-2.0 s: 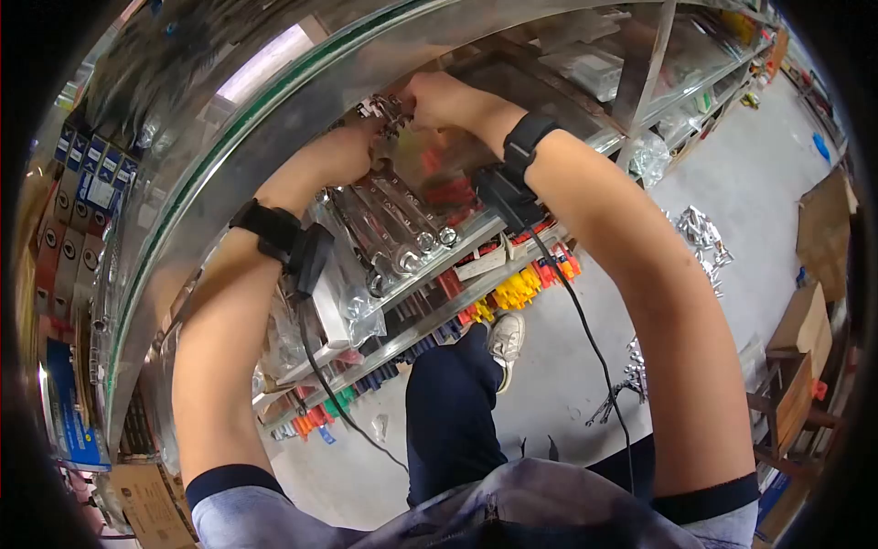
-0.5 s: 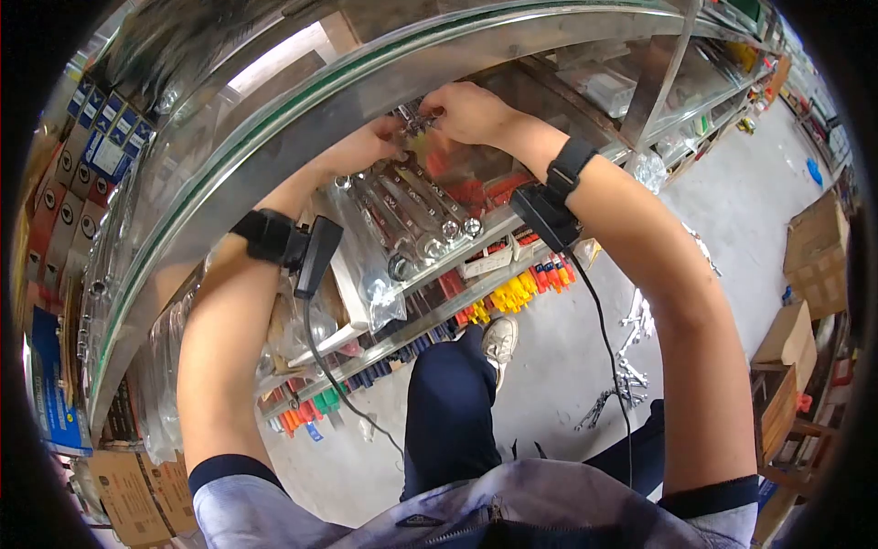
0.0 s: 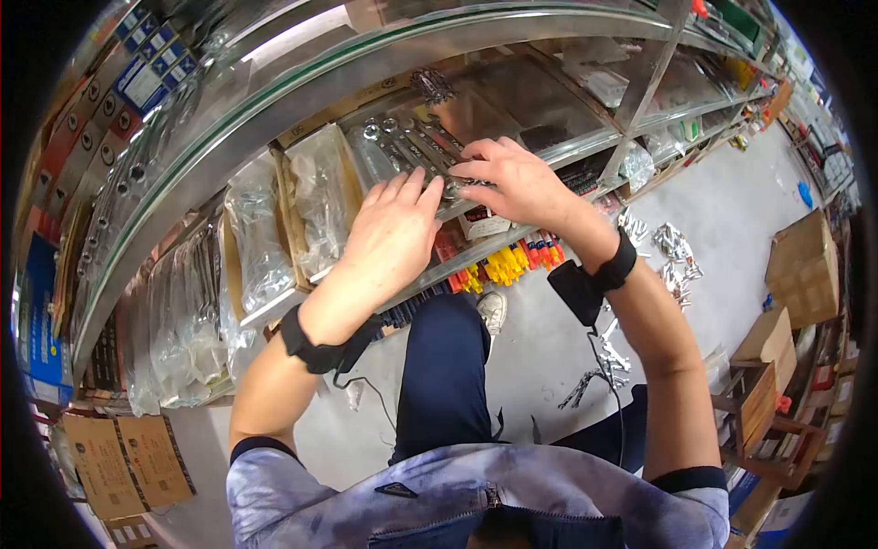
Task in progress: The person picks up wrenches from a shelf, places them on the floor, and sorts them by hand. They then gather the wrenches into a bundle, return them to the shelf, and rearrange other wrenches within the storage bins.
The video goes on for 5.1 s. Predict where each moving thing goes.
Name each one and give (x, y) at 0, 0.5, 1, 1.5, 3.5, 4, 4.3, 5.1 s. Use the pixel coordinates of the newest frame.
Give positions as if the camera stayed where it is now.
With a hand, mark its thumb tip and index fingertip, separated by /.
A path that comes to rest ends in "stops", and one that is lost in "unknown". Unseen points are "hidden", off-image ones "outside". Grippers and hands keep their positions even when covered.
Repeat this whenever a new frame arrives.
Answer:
left hand: (436, 222)/(440, 178) (437, 211)/(442, 182) (446, 211)/(451, 196) (441, 224)/(442, 210) (495, 195)/(493, 177) (615, 272)/(625, 253) (675, 465)/(681, 455) (553, 376)/(550, 375)
right hand: (470, 195)/(462, 175) (492, 196)/(478, 172) (491, 185)/(476, 171) (477, 193)/(460, 180) unknown

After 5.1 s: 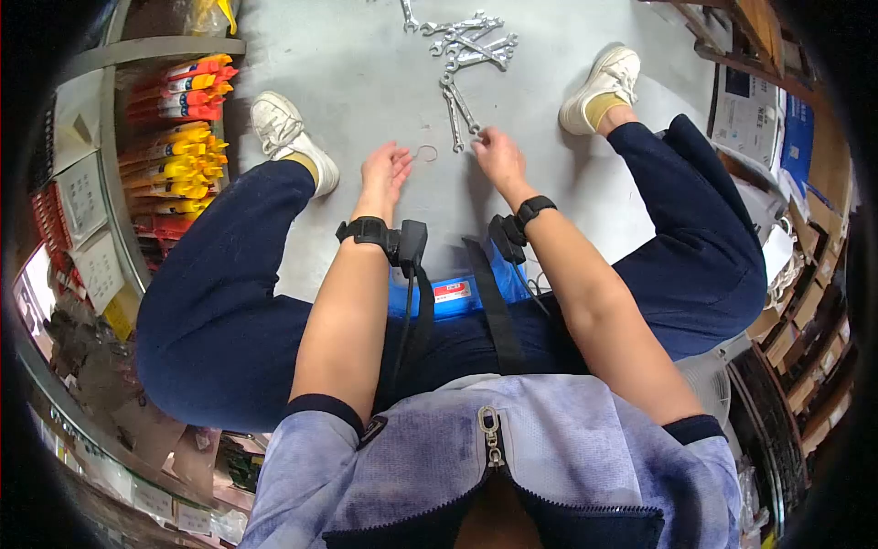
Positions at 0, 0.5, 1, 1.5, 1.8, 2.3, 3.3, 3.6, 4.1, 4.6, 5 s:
silver open-end wrench: (461, 106) (460, 104) (460, 105) (455, 103) (438, 112) (420, 128) (417, 131) (413, 135) (397, 152) stops
left hand: (397, 144)/(398, 141) (409, 146)/(413, 144) (407, 147)/(411, 146) (419, 138)/(422, 135) (423, 124)/(427, 118) (408, 118)/(411, 102) (409, 129)/(414, 107) (400, 129)/(409, 113) (389, 132)/(397, 128) stops
right hand: (476, 144)/(483, 137) (469, 135)/(483, 126) (472, 135)/(484, 128) (468, 130)/(473, 127) (464, 134)/(460, 136) (458, 149)/(448, 151) (461, 153)/(456, 156) (459, 145)/(469, 144) (458, 146)/(470, 145) (467, 146)/(476, 141) (474, 146)/(481, 139)

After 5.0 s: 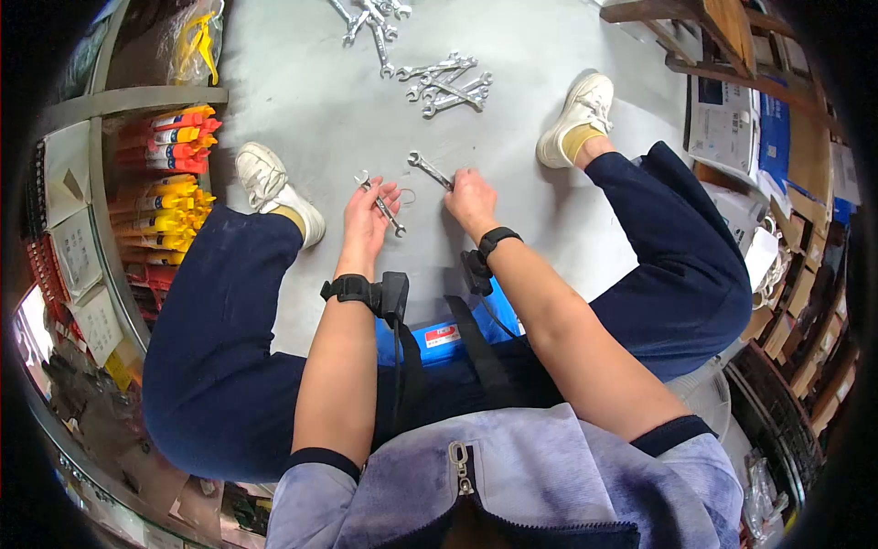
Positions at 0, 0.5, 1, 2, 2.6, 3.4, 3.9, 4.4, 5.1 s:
silver open-end wrench: (381, 205) (380, 194) (416, 189) (445, 337) (536, 241) (568, 186) (581, 162) (556, 178) (377, 266)
silver open-end wrench: (431, 170) (423, 179) (455, 234) (539, 472) (686, 408) (796, 317) (719, 260) (625, 272) (370, 416)
left hand: (376, 183)/(381, 179) (381, 178)/(383, 172) (409, 184)/(419, 151) (481, 337)/(466, 233) (554, 199)/(585, 89) unknown
right hand: (455, 190)/(462, 183) (444, 196)/(448, 198) (456, 216)/(449, 213) (503, 379)/(485, 371) (608, 311)/(570, 314) (674, 249)/(623, 222) (655, 250)/(606, 217) (595, 270)/(565, 261) (777, 267)/(751, 206)

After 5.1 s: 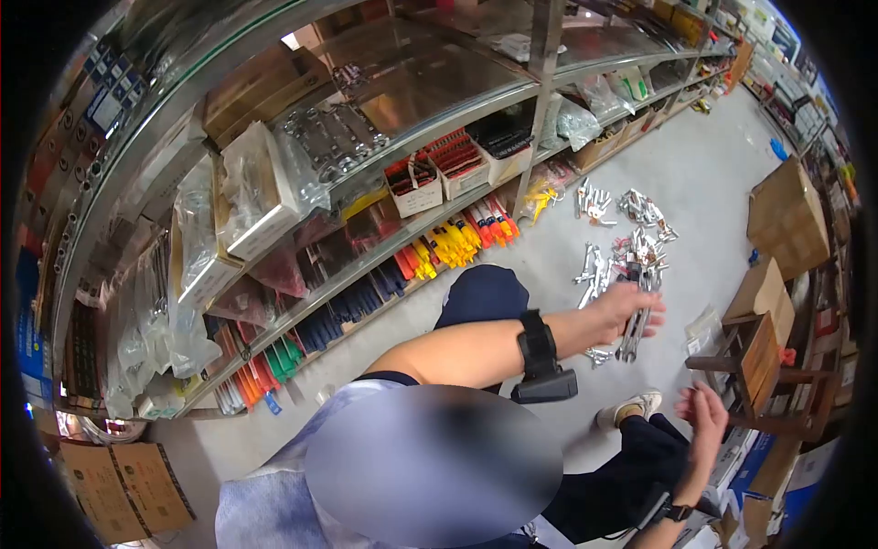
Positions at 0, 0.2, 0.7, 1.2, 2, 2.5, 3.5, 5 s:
silver open-end wrench: (631, 324) (593, 264) (488, 235) (440, 257) (438, 263) (407, 260) (582, 280) (585, 303)
silver open-end wrench: (641, 324) (603, 264) (503, 234) (450, 254) (447, 256) (420, 256) (587, 285) (591, 305)
silver open-end wrench: hidden hidden hidden hidden hidden hidden (596, 344) (594, 310)
left hand: (659, 293)/(660, 298) (611, 227)/(625, 230) (499, 207)/(522, 201) (449, 238)/(461, 230) (444, 235)/(458, 235) (417, 234)/(431, 233) (599, 273)/(597, 279) (598, 298)/(599, 302)
right hand: (702, 393)/(697, 383) (760, 430)/(757, 417) (751, 472)/(751, 460) (733, 445)/(733, 439) (732, 347)/(732, 338) (727, 361)/(727, 350) (606, 354)/(609, 354) (596, 314)/(594, 316)

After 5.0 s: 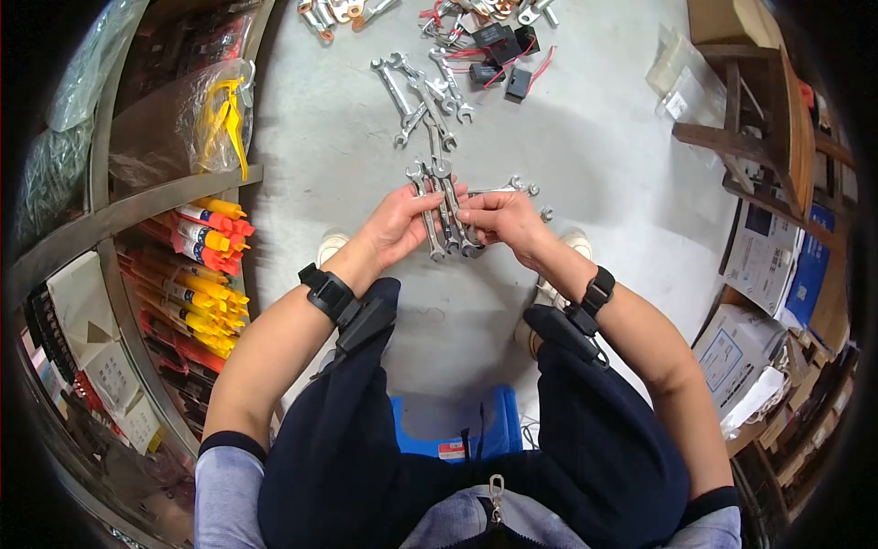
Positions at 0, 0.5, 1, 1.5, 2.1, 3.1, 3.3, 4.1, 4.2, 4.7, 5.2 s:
silver open-end wrench: (427, 214) (417, 213) (397, 207) (393, 208) (403, 203) (410, 211) (411, 214) (402, 213) stops
silver open-end wrench: (440, 210) (431, 211) (409, 203) (407, 207) (416, 199) (420, 205) (422, 208) (411, 208) stops
silver open-end wrench: (454, 207) (445, 207) (420, 199) (419, 203) (427, 194) (430, 200) (431, 205) (419, 205) stops
silver open-end wrench: hidden hidden (490, 205) (489, 207) (458, 187) (441, 197) (442, 200) (428, 201) stops
silver open-end wrench: hidden hidden hidden hidden hidden hidden hidden (486, 214) (486, 214) (490, 198) (498, 175)
left hand: (444, 190)/(455, 180) (435, 192)/(444, 182) (412, 183)/(425, 178) (413, 184)/(425, 173) (421, 184)/(431, 170) (433, 192)/(441, 175) (432, 194)/(442, 177) (422, 192)/(432, 179) stops
right hand: (464, 215)/(462, 218) (472, 197)/(475, 207) (529, 211)/(529, 209) (523, 199)/(523, 195) (482, 211)/(478, 214) (460, 226)/(458, 227) (471, 213)/(469, 217) (520, 204)/(519, 202) (517, 206)/(515, 203) (522, 204)/(523, 204) (511, 206)/(513, 198)

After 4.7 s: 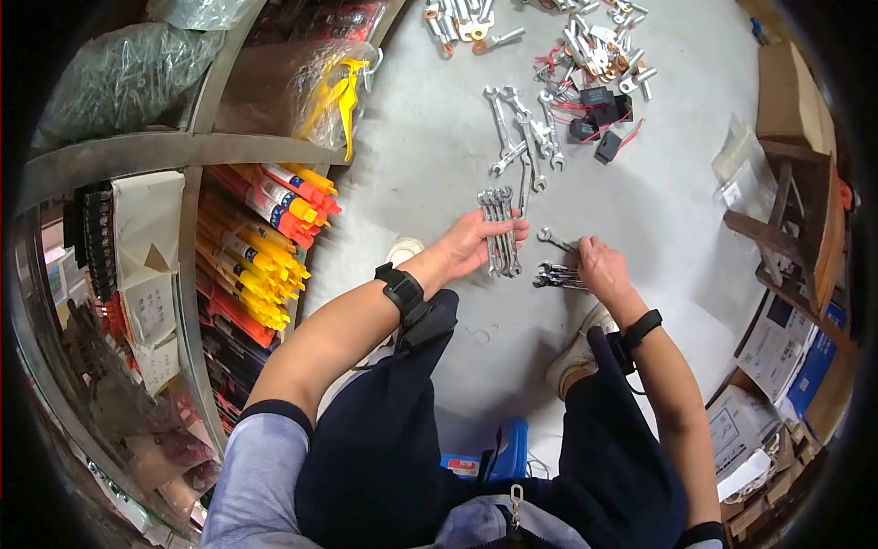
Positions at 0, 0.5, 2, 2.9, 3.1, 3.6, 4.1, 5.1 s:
silver open-end wrench: (488, 233) (492, 237) (524, 181) (504, 234) (504, 237) (516, 238) (512, 239) (506, 238)
silver open-end wrench: (495, 233) (501, 234) (533, 176) (511, 233) (511, 236) (523, 237) (519, 239) (512, 237)
silver open-end wrench: (502, 232) (508, 233) (540, 174) (516, 233) (517, 236) (529, 237) (523, 238) (519, 237)
silver open-end wrench: (510, 232) (516, 231) (545, 173) (519, 231) (520, 234) (533, 235) (525, 237) (522, 236)
silver open-end wrench: (562, 243) (575, 225) (552, 173) (524, 231) (525, 234) (538, 236) (530, 238) (526, 236)
silver open-end wrench: (562, 268) (562, 268) (562, 268) (567, 266) (567, 262) (542, 231) (531, 236) (527, 235)
left hand: (513, 222)/(519, 212) (516, 225)/(522, 211) (553, 165)/(561, 161) (525, 216)/(532, 208) (527, 220)/(533, 211) (537, 222)/(547, 212) (538, 227)/(543, 217) (533, 229)/(536, 221)
right hand: (588, 255)/(589, 255) (580, 255)/(583, 248) (611, 166)/(610, 172) (599, 268)/(600, 265) (599, 272)/(599, 270) (560, 257)/(556, 260) (568, 254)/(571, 259) (583, 294)/(584, 291)

